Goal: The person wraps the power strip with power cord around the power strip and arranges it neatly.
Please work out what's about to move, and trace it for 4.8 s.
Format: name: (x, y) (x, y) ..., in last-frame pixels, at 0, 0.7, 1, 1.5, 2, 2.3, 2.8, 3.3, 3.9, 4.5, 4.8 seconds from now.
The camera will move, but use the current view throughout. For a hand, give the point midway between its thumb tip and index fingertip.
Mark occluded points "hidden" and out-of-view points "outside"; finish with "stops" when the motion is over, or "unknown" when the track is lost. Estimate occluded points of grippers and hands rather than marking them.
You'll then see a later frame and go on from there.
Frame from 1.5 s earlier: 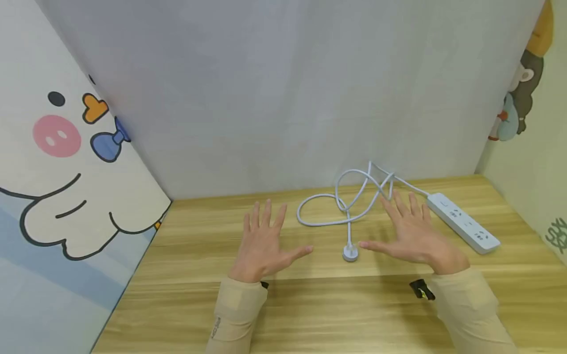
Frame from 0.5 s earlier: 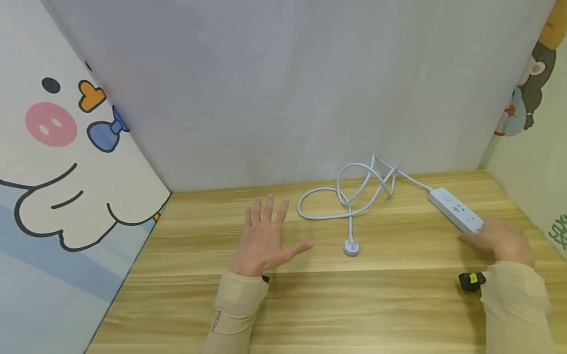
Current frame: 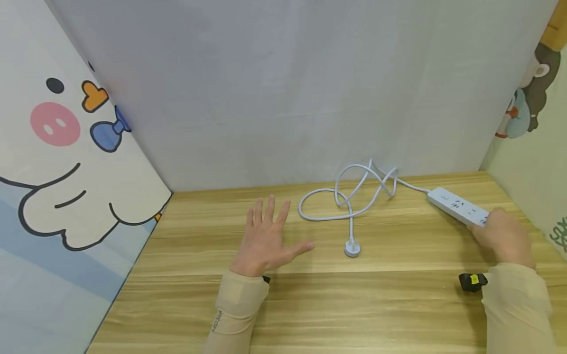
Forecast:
white power strip with cord: (462, 209) (466, 163) (441, 153) (397, 163) (384, 172) (381, 172) (385, 173) (385, 173) (382, 172) (384, 169) (397, 164)
right hand: (469, 221) (468, 177) (445, 170) (410, 177) (398, 184) (394, 184) (396, 186) (396, 181) (394, 183) (396, 177) (407, 172)

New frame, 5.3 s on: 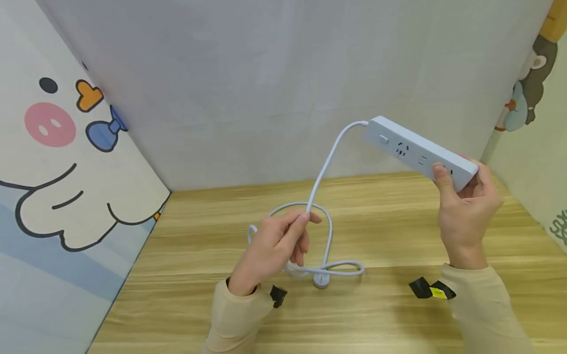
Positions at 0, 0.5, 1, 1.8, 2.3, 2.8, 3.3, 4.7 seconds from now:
white power strip with cord: (421, 153) (412, 152) (401, 158) (367, 199) (354, 239) (368, 218) (368, 194) (426, 158)
left hand: (313, 220) (334, 250) (328, 267) (318, 239) (312, 216) (303, 207) (320, 218) (321, 215)
right hand: (426, 163) (424, 164) (418, 163) (386, 184) (363, 213) (375, 200) (380, 186) (445, 158)

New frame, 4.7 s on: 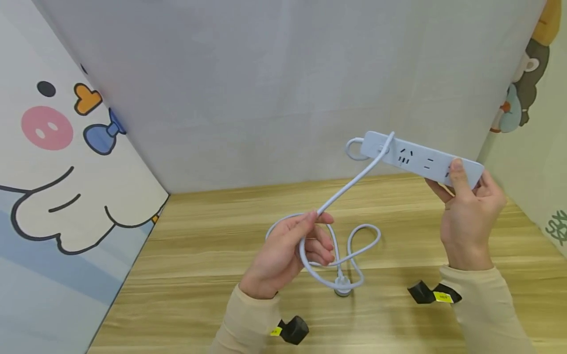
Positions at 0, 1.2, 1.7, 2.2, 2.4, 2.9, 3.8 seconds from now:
white power strip with cord: (422, 160) (446, 148) (418, 205) (395, 236) (385, 224) (372, 192) (369, 183)
left hand: (318, 217) (319, 241) (297, 213) (299, 206) (303, 207) (334, 221) (359, 238)
right hand: (441, 159) (465, 156) unknown

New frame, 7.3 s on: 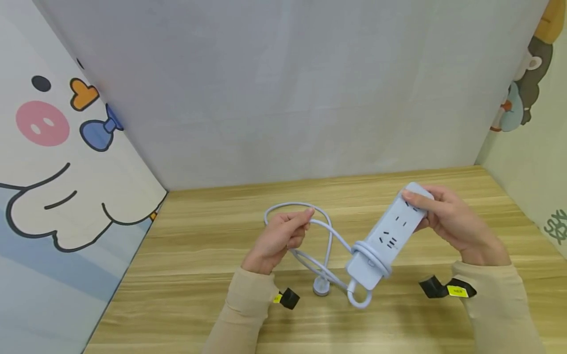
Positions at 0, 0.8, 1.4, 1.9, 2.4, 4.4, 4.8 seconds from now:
white power strip with cord: (391, 234) (374, 218) (365, 209) (361, 203) (368, 190) (399, 177) (410, 180)
left hand: (306, 219) (316, 212) (326, 216) (325, 211) (349, 223) (334, 245) (334, 249)
right hand: (392, 200) (375, 194) (368, 193) (365, 194) (375, 183) (428, 166) (438, 164)

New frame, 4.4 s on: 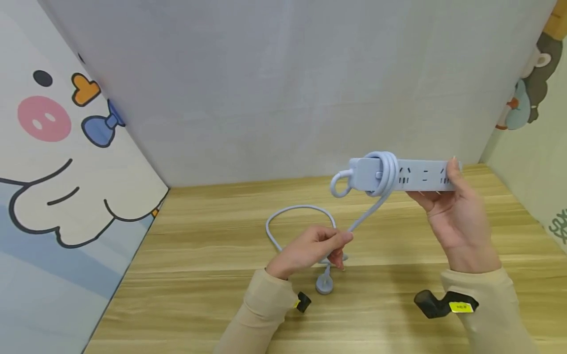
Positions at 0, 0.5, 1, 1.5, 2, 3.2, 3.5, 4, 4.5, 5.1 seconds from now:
white power strip with cord: (405, 175) (416, 178) (442, 174) (414, 212) (395, 245) (379, 212) (387, 204) (384, 192) (405, 172) (400, 179)
left hand: (338, 244) (338, 247) (330, 236) (320, 224) (311, 209) (325, 209) (309, 198) (330, 209) (365, 249) (357, 247)
right hand: (435, 164) (445, 162) (464, 159) unknown

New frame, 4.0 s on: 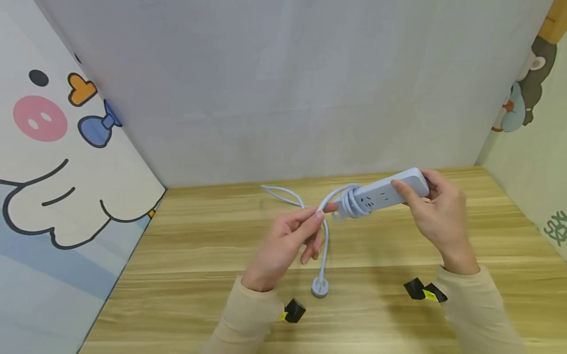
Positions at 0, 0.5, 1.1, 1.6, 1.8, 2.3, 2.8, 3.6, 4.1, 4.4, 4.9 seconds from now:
white power strip with cord: (380, 194) (401, 174) (396, 180) (394, 193) (402, 193) (391, 227) (383, 237) (359, 219) (340, 206) (347, 195) (359, 184)
left hand: (327, 211) (361, 250) (353, 249) (326, 237) (314, 234) (304, 234) (310, 220) (325, 216) (320, 208) (327, 211) (332, 214)
right hand: (391, 180) (422, 163) (420, 167) (417, 170) unknown

